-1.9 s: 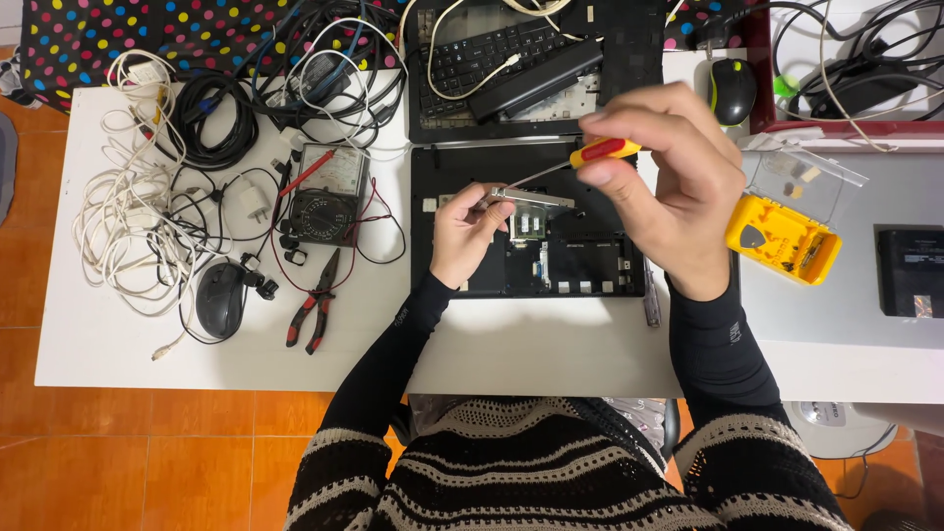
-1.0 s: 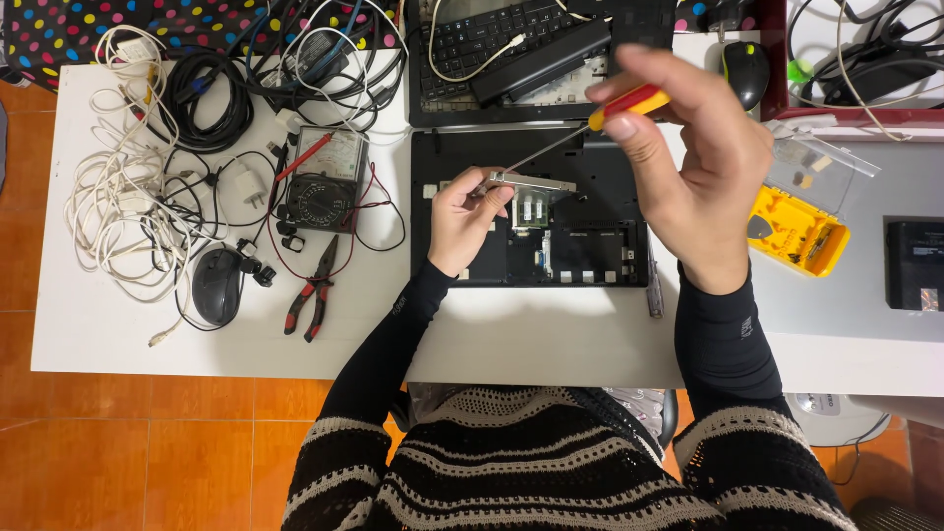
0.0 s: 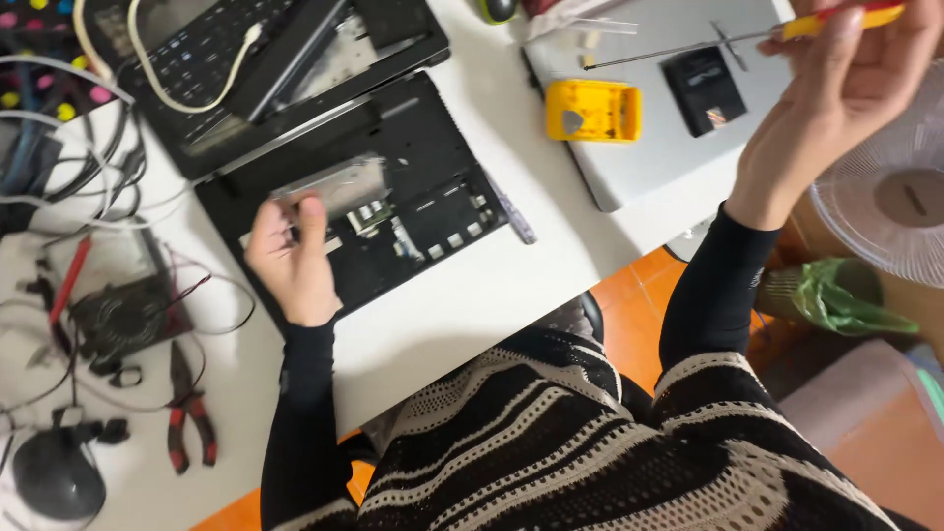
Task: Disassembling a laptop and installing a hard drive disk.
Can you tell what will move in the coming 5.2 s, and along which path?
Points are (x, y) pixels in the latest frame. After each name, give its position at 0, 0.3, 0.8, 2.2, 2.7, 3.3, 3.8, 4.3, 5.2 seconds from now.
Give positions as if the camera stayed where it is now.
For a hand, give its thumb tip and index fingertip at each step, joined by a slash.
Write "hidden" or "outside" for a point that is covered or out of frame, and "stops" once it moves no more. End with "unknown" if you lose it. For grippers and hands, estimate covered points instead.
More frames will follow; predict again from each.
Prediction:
yellow and red screwdriver: (770, 32) (764, 92) (747, 103) (727, 94) (740, 95) (740, 100) (774, 110) (770, 102) (738, 148)
hard drive in silver metal caddy: (330, 189) (316, 183) (318, 176) (314, 169) (331, 170) (330, 171) (364, 156) (330, 166) (329, 168)
left hand: (313, 200)/(310, 198) (289, 189)/(292, 186) (297, 196)/(292, 191) (299, 195)/(289, 189) (313, 194)/(305, 188) (315, 196)/(306, 188) (338, 190)/(334, 155) (317, 191)/(311, 154) (312, 191)/(304, 152)
right hand: (847, 28)/outside (825, 82)/(852, 56) (807, 91)/(831, 69) (780, 100)/(764, 94) (799, 83)/(826, 58) (791, 89)/(816, 64) (820, 121)/(809, 100) (837, 101)/(872, 78) (656, 107)/(662, 101)

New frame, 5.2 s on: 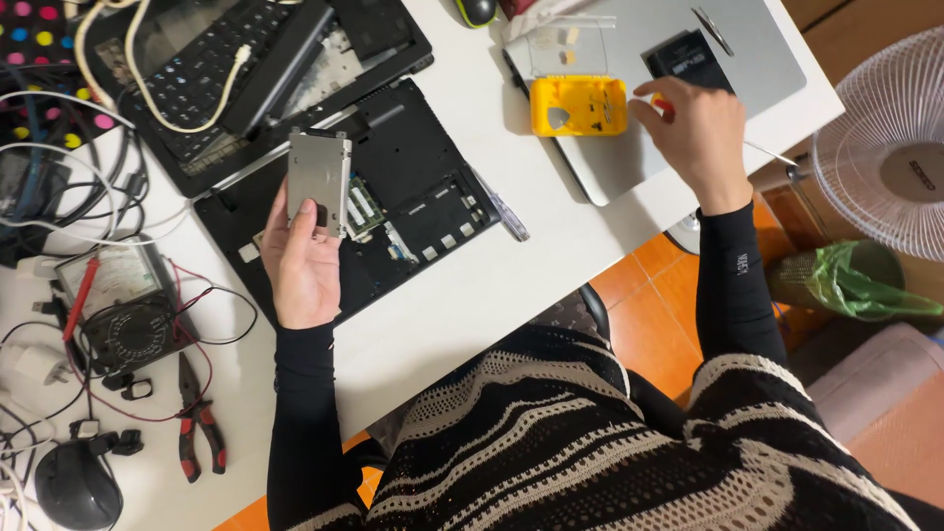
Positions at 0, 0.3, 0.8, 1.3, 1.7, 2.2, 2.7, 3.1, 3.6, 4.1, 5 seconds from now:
yellow and red screwdriver: (723, 133) (633, 102) (654, 108) (641, 102) (642, 85) (656, 85) (679, 9) (399, 91) (353, 131) (339, 118) (328, 149)
hard drive in silver metal caddy: (319, 181) (317, 175) (328, 180) (318, 178) (319, 172) (318, 178) (311, 189) (303, 201) (292, 205) (290, 201) (283, 195)
left hand: (304, 206)/(293, 167) (302, 206)/(291, 166) (311, 210)/(300, 174) (308, 203)/(295, 165) (304, 204)/(289, 167) (301, 210)/(290, 171) (288, 218)/(281, 177) (277, 226)/(272, 190) (263, 242)/(271, 201) stops
right hand: (638, 98)/(644, 92) (611, 107)/(627, 106) (630, 104)/(642, 107) (612, 96)/(630, 100) (614, 106)/(630, 91) (632, 97)/(648, 79) (693, 29)/(703, 23) (420, 104)/(423, 80) (372, 131)/(376, 78) (356, 112)/(360, 64) (348, 157)/(323, 95)

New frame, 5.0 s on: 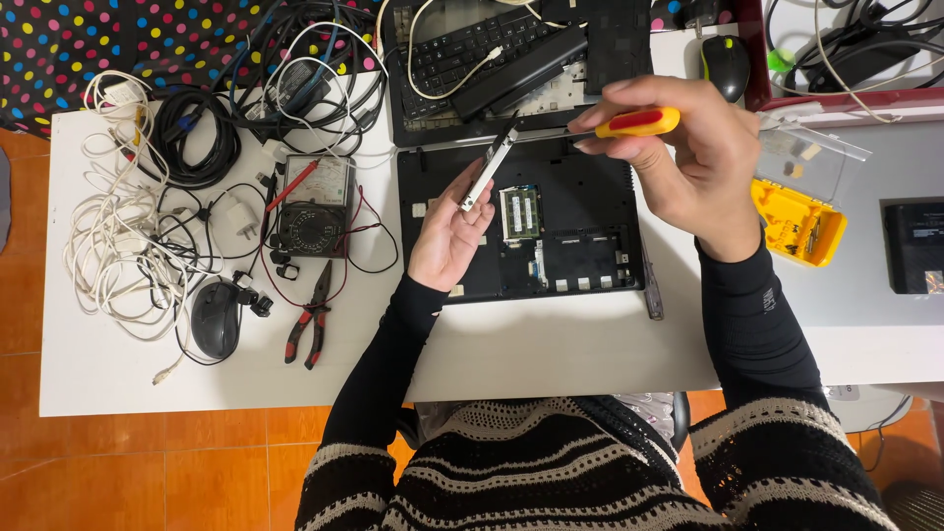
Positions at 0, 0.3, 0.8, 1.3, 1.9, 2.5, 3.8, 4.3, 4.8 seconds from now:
yellow and red screwdriver: (599, 130) (597, 127) (600, 133) (604, 139) (599, 131) (597, 132) (606, 122) (609, 119) (612, 111)
right hand: (613, 141)/(621, 89) (612, 134)/(624, 86) (617, 139)/(631, 103) (625, 127)/(613, 105) (619, 134)/(627, 90) (608, 139)/(623, 91) (619, 123)/(640, 84) (615, 135)/(653, 69) (636, 107)/(658, 44)

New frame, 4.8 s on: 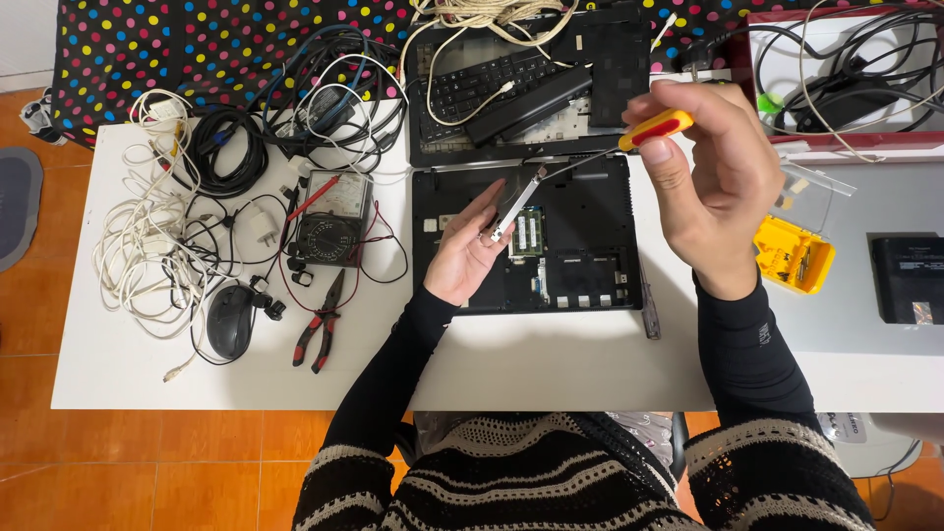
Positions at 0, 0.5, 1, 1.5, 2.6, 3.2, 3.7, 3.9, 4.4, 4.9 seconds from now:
yellow and red screwdriver: (621, 143) (618, 146) (624, 139) (625, 143) (621, 134) (638, 128) (630, 133) (628, 135) (635, 132) (630, 141)
right hand: (642, 140)/(660, 88) (636, 146)/(662, 91) (655, 129)/(671, 87) (640, 136)/(674, 96) (637, 126)/(663, 97) (664, 121)/(690, 90) (651, 122)/(678, 96) (651, 125)/(676, 97) (657, 121)/(685, 94) (641, 138)/(681, 110)

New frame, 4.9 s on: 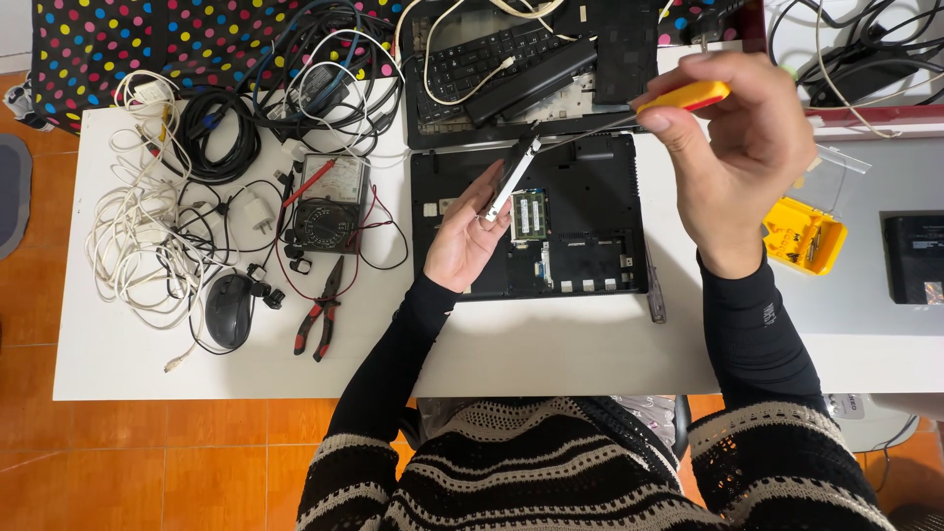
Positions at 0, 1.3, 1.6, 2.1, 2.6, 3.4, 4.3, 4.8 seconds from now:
yellow and red screwdriver: (637, 114) (627, 123) (625, 123) (626, 122) (632, 111) (628, 125) (621, 131) (624, 133)
right hand: (649, 110)/(695, 79) (644, 126)/(662, 72) (648, 116)/(663, 77) (644, 117)/(665, 74) (679, 94)/(680, 56) (651, 125)/(672, 75) (632, 133)/(660, 87) (628, 137)/(657, 90)

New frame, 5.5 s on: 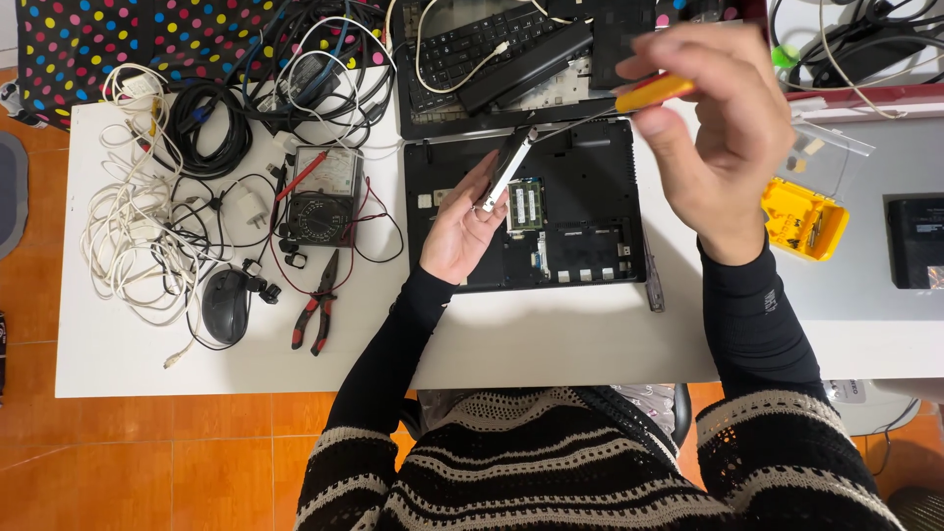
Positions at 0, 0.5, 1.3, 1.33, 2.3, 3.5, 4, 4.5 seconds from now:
yellow and red screwdriver: (618, 105) (632, 93) (765, 51) (797, 44) outside outside outside (666, 192)
hard drive in silver metal caddy: (507, 167) (507, 164) (503, 161) (503, 159) (522, 164) (520, 170) (517, 178) (486, 160)
left hand: (474, 186)/(494, 155) (473, 185)/(492, 155) (470, 182)/(489, 152) (470, 182)/(489, 153) (497, 182)/(515, 152) (493, 188)/(509, 157) (487, 194)/(508, 162) (464, 188)/(469, 148)
right hand: (643, 110)/(666, 46) (650, 87)/(684, 28) (851, 41)/(842, 9) (892, 33)/(855, 18) outside outside outside (732, 192)/(774, 166)

